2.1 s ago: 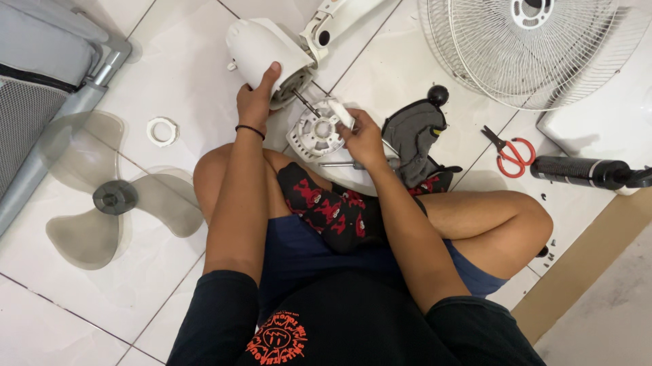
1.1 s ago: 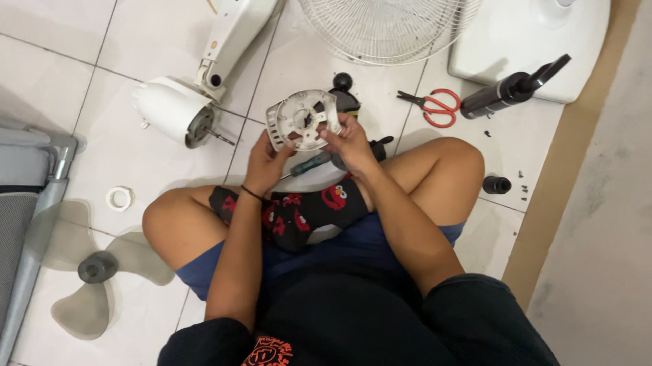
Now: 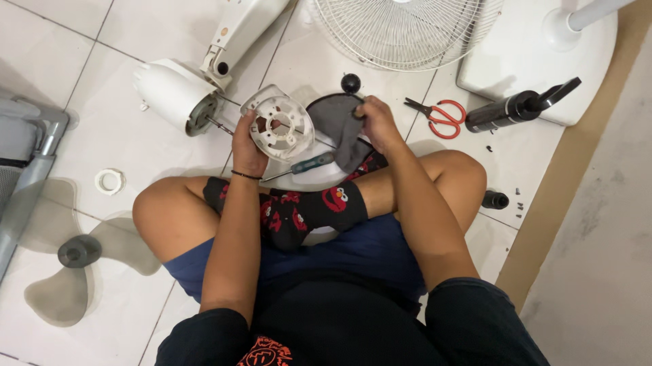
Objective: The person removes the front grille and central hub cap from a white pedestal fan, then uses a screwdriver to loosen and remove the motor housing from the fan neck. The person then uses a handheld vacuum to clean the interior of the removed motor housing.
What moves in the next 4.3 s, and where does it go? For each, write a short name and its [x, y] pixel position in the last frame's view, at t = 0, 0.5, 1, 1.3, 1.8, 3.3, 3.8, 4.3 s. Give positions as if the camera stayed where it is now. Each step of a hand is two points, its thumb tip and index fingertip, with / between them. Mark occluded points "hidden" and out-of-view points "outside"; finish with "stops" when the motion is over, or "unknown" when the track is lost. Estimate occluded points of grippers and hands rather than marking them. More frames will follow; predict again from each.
white round motor cover plate: [279, 124] [280, 98] [283, 101] [278, 100] [262, 90] [277, 93] [275, 99] [283, 106]
black spray bottle: [514, 109] [514, 109] [526, 113] [494, 117] [302, 150] [294, 142] [339, 115] [330, 138]
left hand: [249, 110]/[260, 108] [255, 106]/[255, 99] [281, 122]/[275, 99] [281, 122]/[271, 98] [257, 114]/[248, 86] [279, 120]/[265, 98] [275, 125]/[260, 100] [271, 116]/[280, 116]
right hand: [360, 106]/[361, 108] [502, 116]/[531, 119] [522, 99]/[575, 88] [486, 112]/[519, 89] [298, 160]/[294, 138] [297, 157]/[293, 133] [345, 131]/[340, 109] [336, 158]/[328, 135]

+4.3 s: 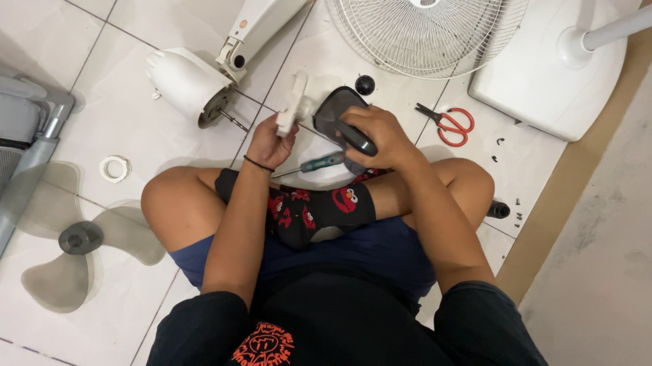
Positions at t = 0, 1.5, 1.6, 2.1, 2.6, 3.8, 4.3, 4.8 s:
white round motor cover plate: [294, 104] [273, 104] [272, 104] [296, 108] [290, 115] [286, 110] [303, 132] [316, 136]
black spray bottle: [352, 135] [441, 99] stops
gray and yellow cloth: [335, 112] [335, 112] [335, 112] [351, 129] [313, 104] [349, 104] [335, 112] [348, 129]
left hand: [281, 113]/[291, 113] [264, 107]/[271, 108] [268, 110]/[270, 109] [278, 111]/[270, 102] [287, 113]/[290, 101] [246, 103]/[276, 86] [270, 112]/[296, 107] [318, 112]/[325, 125]
right hand: [350, 157]/[343, 133] [420, 104]/[457, 107] [391, 125]/[409, 119] [361, 109]/[364, 121] [306, 126]/[301, 112] [393, 91]/[386, 81] [340, 126]/[334, 108] [333, 120]/[342, 117]

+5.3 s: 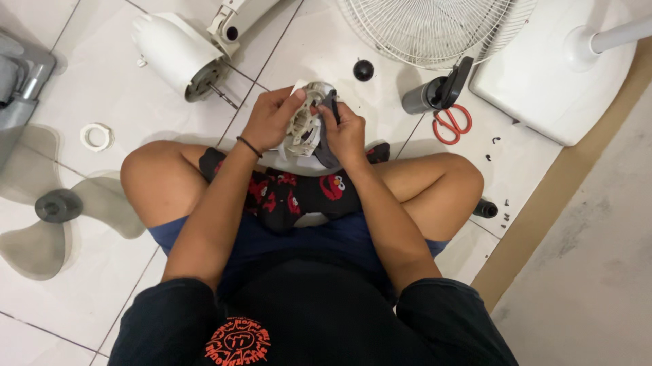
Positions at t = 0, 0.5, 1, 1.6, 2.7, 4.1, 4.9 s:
white round motor cover plate: [306, 120] [279, 102] [292, 99] [317, 103] [280, 92] [279, 89] [262, 88]
gray and yellow cloth: [327, 130] [337, 101] [303, 109] [301, 66] [346, 114] [321, 120] [310, 112]
left hand: [300, 96]/[307, 109] [245, 79]/[275, 86] [295, 93]/[294, 83] [309, 131]/[259, 55] [298, 115]/[254, 77] [290, 109]/[257, 68] [274, 112]/[240, 68]
right hand: [324, 111]/[322, 112] [345, 109]/[337, 107] [287, 143]/[291, 118] [338, 109]/[321, 90] [354, 104]/[352, 99] [335, 121]/[339, 101] [328, 114]/[330, 99]

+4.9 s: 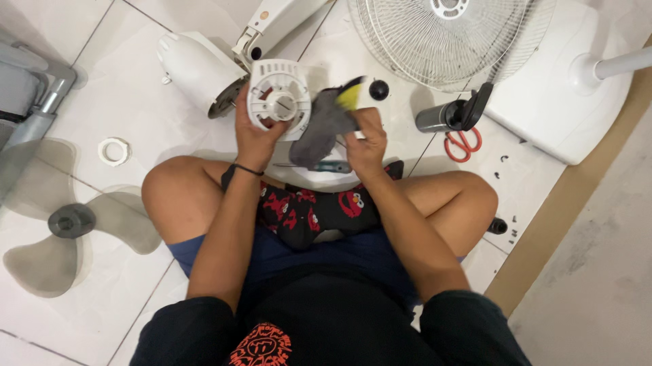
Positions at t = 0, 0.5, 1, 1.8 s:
white round motor cover plate: [278, 100] [286, 94] [298, 91] [286, 104]
gray and yellow cloth: [325, 123] [308, 121] [312, 117] [305, 99]
left hand: [289, 122]/[257, 80] [283, 124]/[267, 84] [290, 119]/[280, 84] [288, 115]/[289, 90]
right hand: [343, 125]/[345, 111] [297, 137]/[298, 123] [300, 122]/[308, 117] [299, 138]/[302, 118]

